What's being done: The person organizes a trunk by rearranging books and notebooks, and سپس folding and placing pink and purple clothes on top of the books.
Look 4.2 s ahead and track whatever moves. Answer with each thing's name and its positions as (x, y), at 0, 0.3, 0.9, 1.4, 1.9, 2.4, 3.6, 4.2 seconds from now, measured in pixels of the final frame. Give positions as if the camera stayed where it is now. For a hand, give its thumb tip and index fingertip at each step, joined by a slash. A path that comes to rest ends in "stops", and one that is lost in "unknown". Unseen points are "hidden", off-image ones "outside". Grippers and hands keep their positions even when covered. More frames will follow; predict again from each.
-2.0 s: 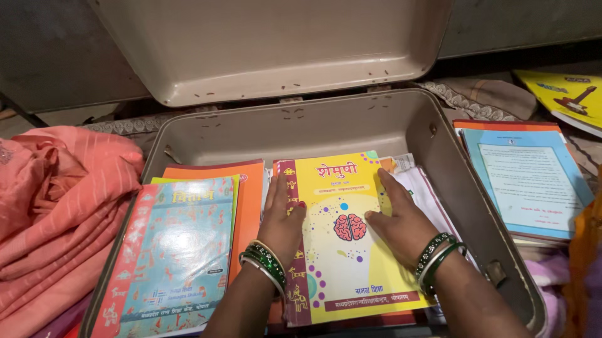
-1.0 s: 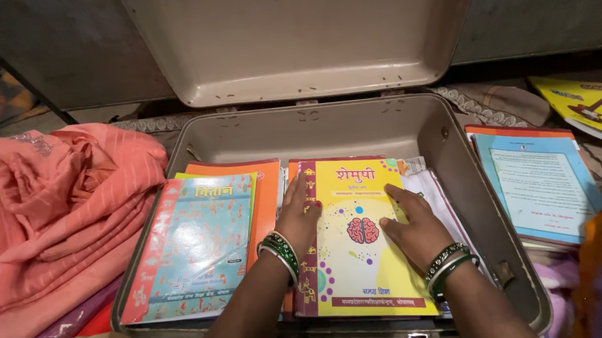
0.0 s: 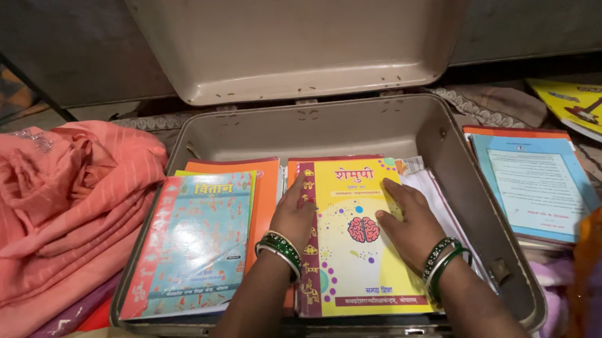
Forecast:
yellow textbook with brain picture: (363, 235) (365, 238) (368, 223) stops
blue textbook with colourful cover: (534, 188) (534, 188) (534, 188) (541, 167) (551, 166) (552, 160) (460, 137) (371, 216)
left hand: (309, 204)/(300, 175) (364, 199)/(355, 161) (513, 176)/(525, 155) (519, 206)/(508, 198) (520, 195)/(505, 192) (520, 185)/(519, 168) (317, 41)/(301, 39) (303, 160)/(294, 175)
right hand: (379, 214)/(388, 182) (387, 203)/(395, 171) (518, 177)/(520, 167) (521, 195)/(516, 195) (518, 201)/(518, 194) (537, 214)/(547, 200) (518, 142)/(506, 124) (435, 201)/(427, 207)

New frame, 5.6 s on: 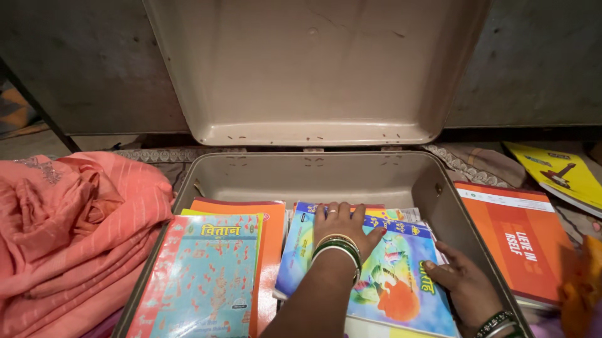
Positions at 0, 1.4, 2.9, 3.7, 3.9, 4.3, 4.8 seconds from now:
yellow textbook with brain picture: (376, 329) (376, 329) (376, 329) (310, 278) (318, 278) (266, 276) (172, 282)
blue textbook with colourful cover: (369, 268) (296, 279) (215, 280) (204, 278) stops
left hand: (384, 229)/(359, 203) (252, 283)/(239, 282) (200, 227)/(173, 214) (278, 273)/(286, 262) (295, 286)/(288, 255) (265, 254)/(255, 213) (196, 240)/(183, 211)
right hand: (427, 264)/(431, 247) (317, 272)/(325, 236) (238, 273)/(250, 246) (380, 259)/(424, 247) (380, 259)/(430, 260) (340, 259)/(375, 265) (257, 268)/(283, 245)

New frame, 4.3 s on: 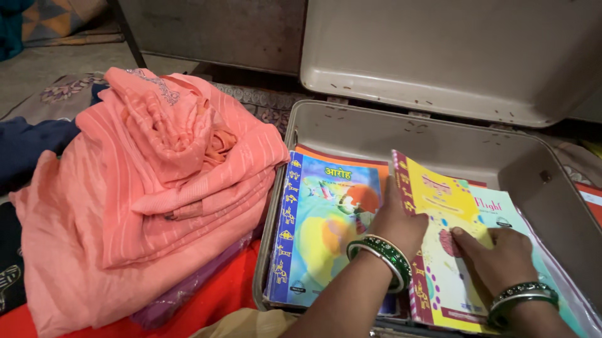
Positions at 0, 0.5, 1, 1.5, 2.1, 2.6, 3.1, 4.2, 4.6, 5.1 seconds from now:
yellow textbook with brain picture: (444, 239) (362, 228) (349, 232) (347, 233) (346, 224) (328, 228) stops
orange 'Believe in Yourself' notebook: (592, 202) (592, 202) (592, 202) (592, 202) (592, 202) (592, 202) (592, 202) (592, 202) outside outside
left hand: (422, 216)/(396, 172) (328, 189)/(304, 156) (339, 188)/(297, 162) (343, 200)/(298, 167) (342, 210)/(302, 176) (392, 218)/(377, 188) (498, 255)/(490, 225) (582, 256)/(590, 221) outside outside
right hand: (456, 232)/(482, 244) (390, 228)/(417, 210) (359, 237)/(391, 207) (354, 240)/(390, 201) (362, 242)/(396, 203) (379, 240)/(394, 203) (478, 260)/(485, 229) outside (580, 275)/(584, 270) (548, 272)/(564, 253)

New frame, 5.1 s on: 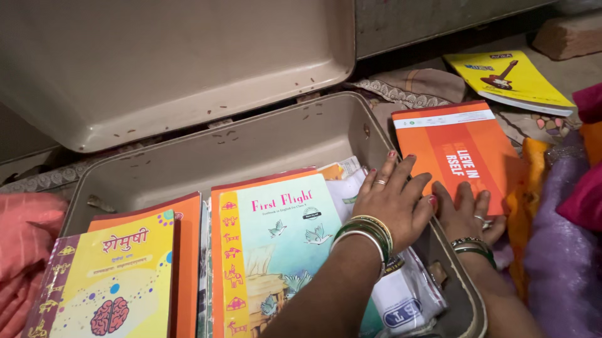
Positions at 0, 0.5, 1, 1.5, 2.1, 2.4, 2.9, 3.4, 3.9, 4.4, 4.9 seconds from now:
orange 'Believe in Yourself' notebook: (456, 160) (461, 155) (454, 143) (445, 50) (284, 242) (279, 242) (280, 249) (281, 252) (276, 252) (274, 257) (280, 256)
left hand: (429, 205)/(424, 175) (428, 205)/(422, 176) (426, 169)/(406, 74) (316, 113)/(280, 84) (208, 200)/(204, 189) (210, 215)/(205, 193) (249, 223)/(226, 198) (252, 228)/(227, 200) (261, 223)/(236, 193) (343, 268)/(328, 208) (360, 255)/(345, 196)
right hand: (429, 215)/(439, 187) (450, 202)/(461, 180) (506, 157)/(507, 132) (481, 137)/(504, 140) (317, 227)/(323, 221) (318, 228)/(332, 232) (319, 234)/(348, 238) (320, 239)/(342, 210) (314, 238)/(330, 207) (344, 204)/(332, 210) (358, 188)/(354, 177)

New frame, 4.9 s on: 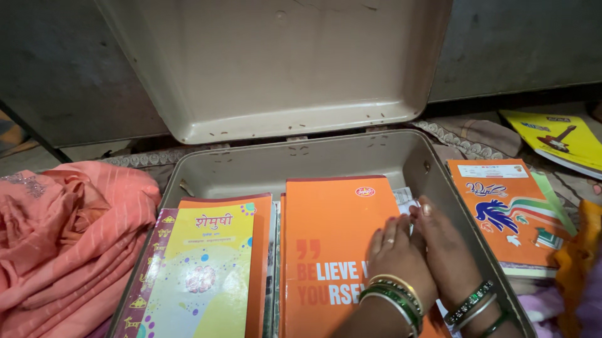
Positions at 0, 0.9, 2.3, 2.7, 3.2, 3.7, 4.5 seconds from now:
stack of assorted books and notebooks: (536, 227) (536, 227) (514, 200) (547, 191) (542, 156) (281, 270) (280, 298)
small orange notebook with blue bird design: (503, 214) (503, 214) (522, 183) (555, 172) (563, 126) (250, 257) outside
left hand: (423, 267)/(411, 217) (520, 264)/(507, 237) (519, 252)/(499, 221) (506, 255)/(500, 216) (507, 163)/(501, 171) (323, 198)/(344, 196) (317, 244)/(310, 234)
right hand: (432, 209)/(421, 201) (501, 248)/(501, 238) (519, 246)/(545, 238) (551, 224)/(583, 224) (547, 194)/(592, 186) (379, 295)/(375, 254) (334, 312)/(334, 258)

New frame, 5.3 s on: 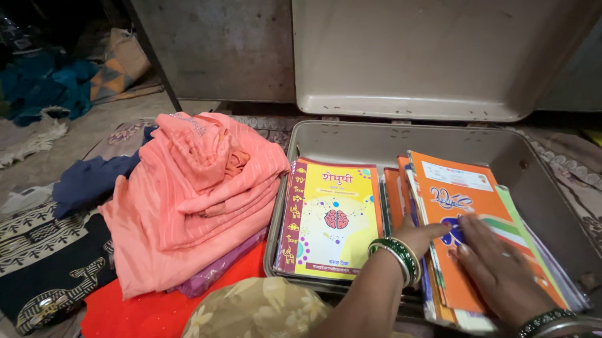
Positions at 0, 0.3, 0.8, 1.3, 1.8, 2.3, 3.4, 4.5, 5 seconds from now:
stack of assorted books and notebooks: (470, 244) (475, 254) (478, 258) (458, 239) stops
small orange notebook with blue bird design: (472, 233) (480, 242) (482, 248) (465, 250) (368, 207) (336, 213) stops
left hand: (446, 226)/(425, 216) (445, 244)/(433, 230) (451, 249)/(434, 224) (429, 250)/(388, 214) (335, 198)/(330, 179) (307, 199)/(302, 186) (331, 206)/(298, 182) (331, 212)/(297, 189) (334, 212)/(300, 184)
right hand: (467, 265)/(455, 231) (438, 213)/(428, 187) (520, 237)/(537, 235) (483, 250)/(524, 241) (397, 225)/(431, 200) (338, 236)/(342, 209) (330, 247)/(354, 211) (333, 266)/(346, 223) (335, 267)/(346, 225)

